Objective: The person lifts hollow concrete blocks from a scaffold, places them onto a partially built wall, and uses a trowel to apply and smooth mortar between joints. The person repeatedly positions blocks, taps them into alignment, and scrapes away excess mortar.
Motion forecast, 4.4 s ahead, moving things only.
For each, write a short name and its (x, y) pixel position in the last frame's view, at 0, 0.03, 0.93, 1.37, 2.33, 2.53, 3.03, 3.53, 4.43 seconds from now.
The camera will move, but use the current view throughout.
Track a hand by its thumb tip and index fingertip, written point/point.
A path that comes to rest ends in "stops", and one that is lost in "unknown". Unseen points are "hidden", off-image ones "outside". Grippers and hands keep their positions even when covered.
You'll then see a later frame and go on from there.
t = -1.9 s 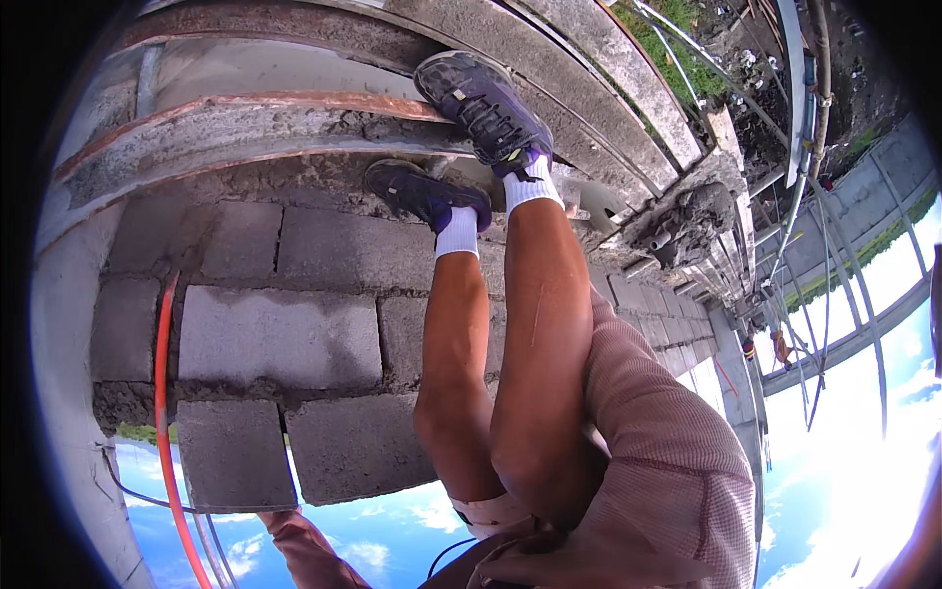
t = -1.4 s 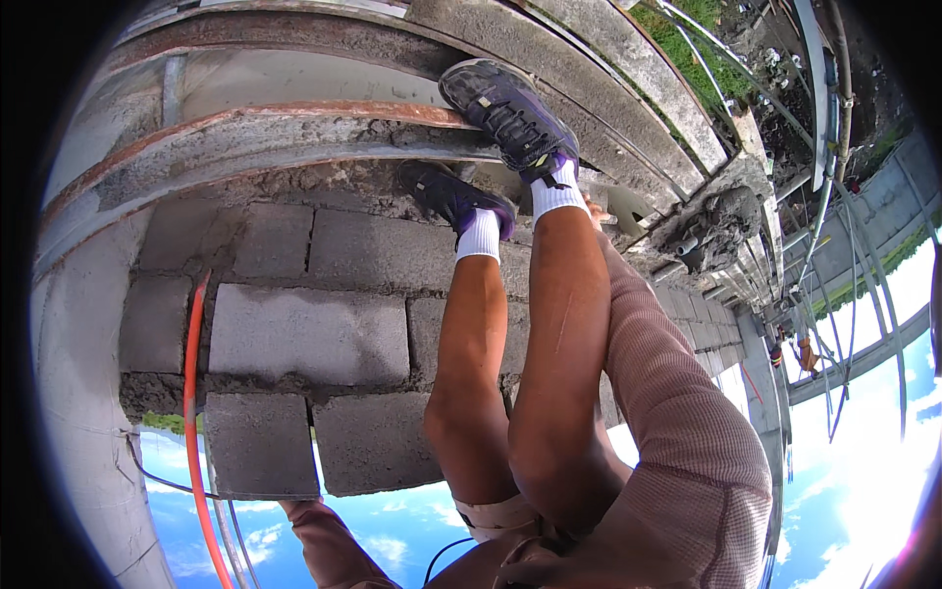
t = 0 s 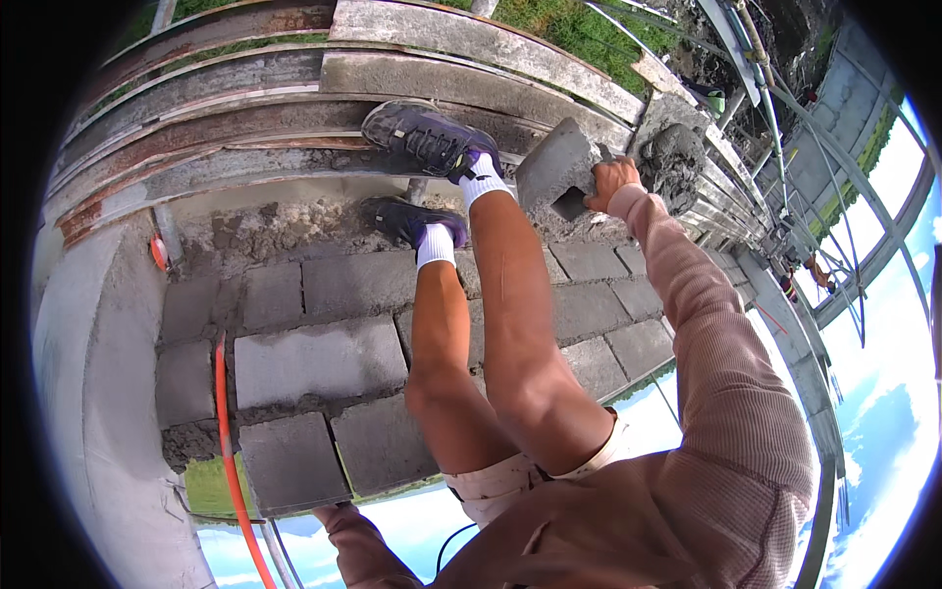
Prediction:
steel masonry trowel: hidden hidden (657, 208) (765, 237) (247, 334) (264, 331) (377, 395) (325, 516) (315, 180)
short gray hollow concrete block: (293, 464) (291, 464) (281, 472) (314, 404) (306, 414) (305, 420) (302, 405) (294, 425) (290, 413)
short hollow concrete block with broken end: (559, 175) (559, 162) (552, 137) stops
left hand: (305, 487)/(312, 478) (304, 487)/(310, 479) (288, 490)/(297, 480) (334, 439)/(332, 437) (324, 434)/(315, 435) (323, 438)/(314, 441) (322, 424)/(313, 423) (310, 459)/(297, 448) (311, 436)/(293, 437)
right hand: (589, 203)/(603, 182) (588, 193)/(601, 174) (658, 244)/(664, 241) (747, 280)/(735, 254) (307, 306)/(307, 281) (325, 313)/(333, 300) (445, 402)/(451, 392) (395, 497)/(389, 474) (396, 188)/(405, 153)

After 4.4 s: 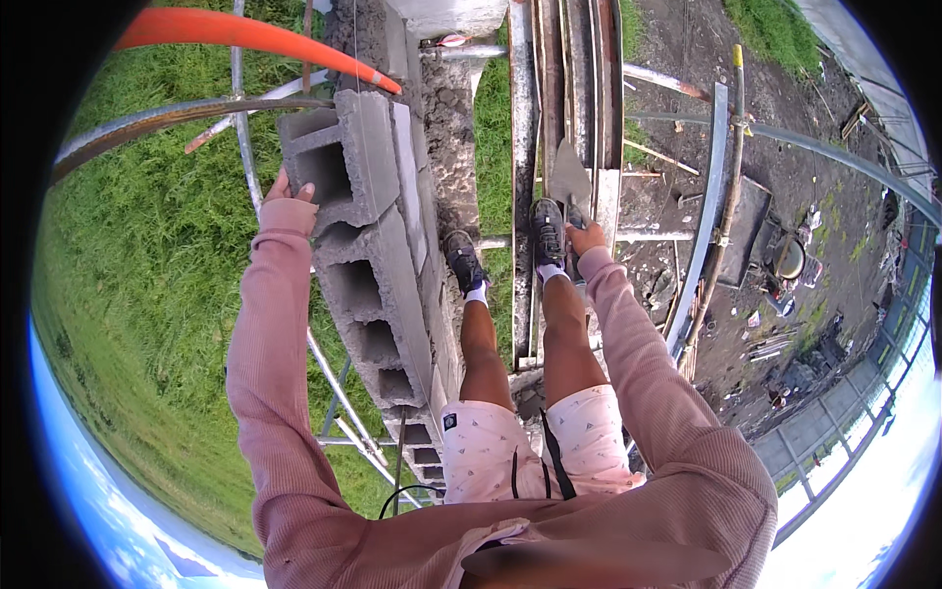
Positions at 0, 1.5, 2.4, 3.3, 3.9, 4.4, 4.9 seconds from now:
steel masonry trowel: (571, 186) (585, 221) stops
short gray hollow concrete block: (339, 159) (371, 135) (352, 147) (360, 156) (358, 151) (351, 158) (345, 154)
left hand: (309, 185)/(289, 162) (339, 193)/(343, 194) (343, 191)/(345, 198) (340, 190)/(343, 193) (342, 193)/(343, 202) (340, 183)/(343, 164) (334, 188)/(313, 163)
right hand: (561, 228)/(570, 227) (346, 100)/(380, 137) (314, 137)/(307, 122) (357, 120)/(352, 109) (362, 125)/(351, 111) (339, 131)/(342, 114) (360, 212)/(399, 164)

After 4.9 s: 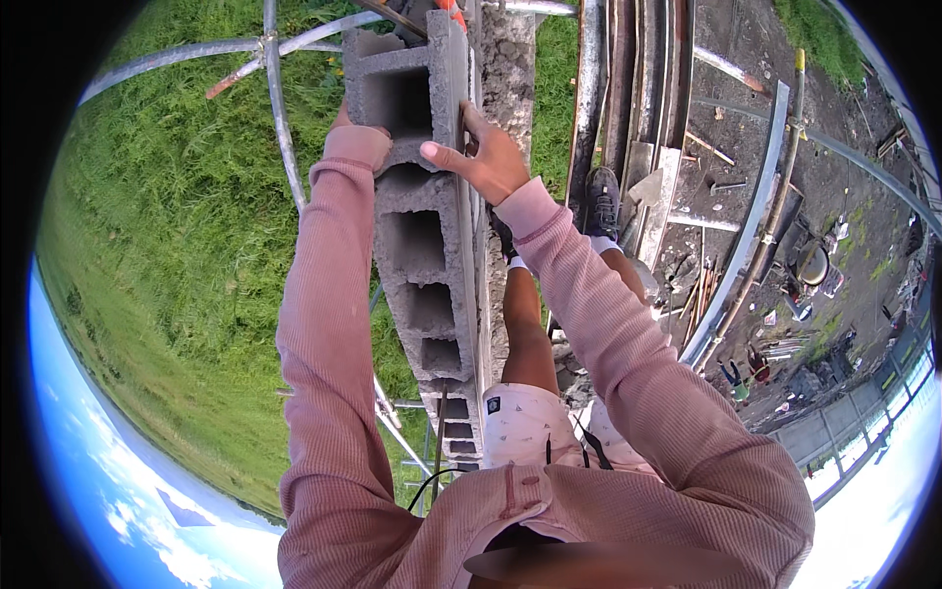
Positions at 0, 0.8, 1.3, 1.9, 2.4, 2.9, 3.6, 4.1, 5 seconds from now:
steel masonry trowel: (645, 194) (645, 194) (645, 194) (642, 200) (644, 195) (501, 82) (500, 201) (499, 106) (360, 44)
left hand: (386, 130)/(361, 100) (394, 132)/(365, 103) (395, 125)/(366, 99) (348, 139)/(335, 119) (341, 144)/(327, 123) (349, 141)/(335, 120) (373, 127)/(345, 117) (350, 168)/(359, 154) (410, 278)/(409, 269)
right hand: (425, 156)/(468, 109) (425, 157)/(465, 96) (489, 135)/(494, 109) (617, 238)/(630, 242) (624, 230)/(632, 236) (493, 135)/(498, 131) (503, 267)/(508, 256) (556, 184)/(565, 182) (350, 15)/(352, 11)

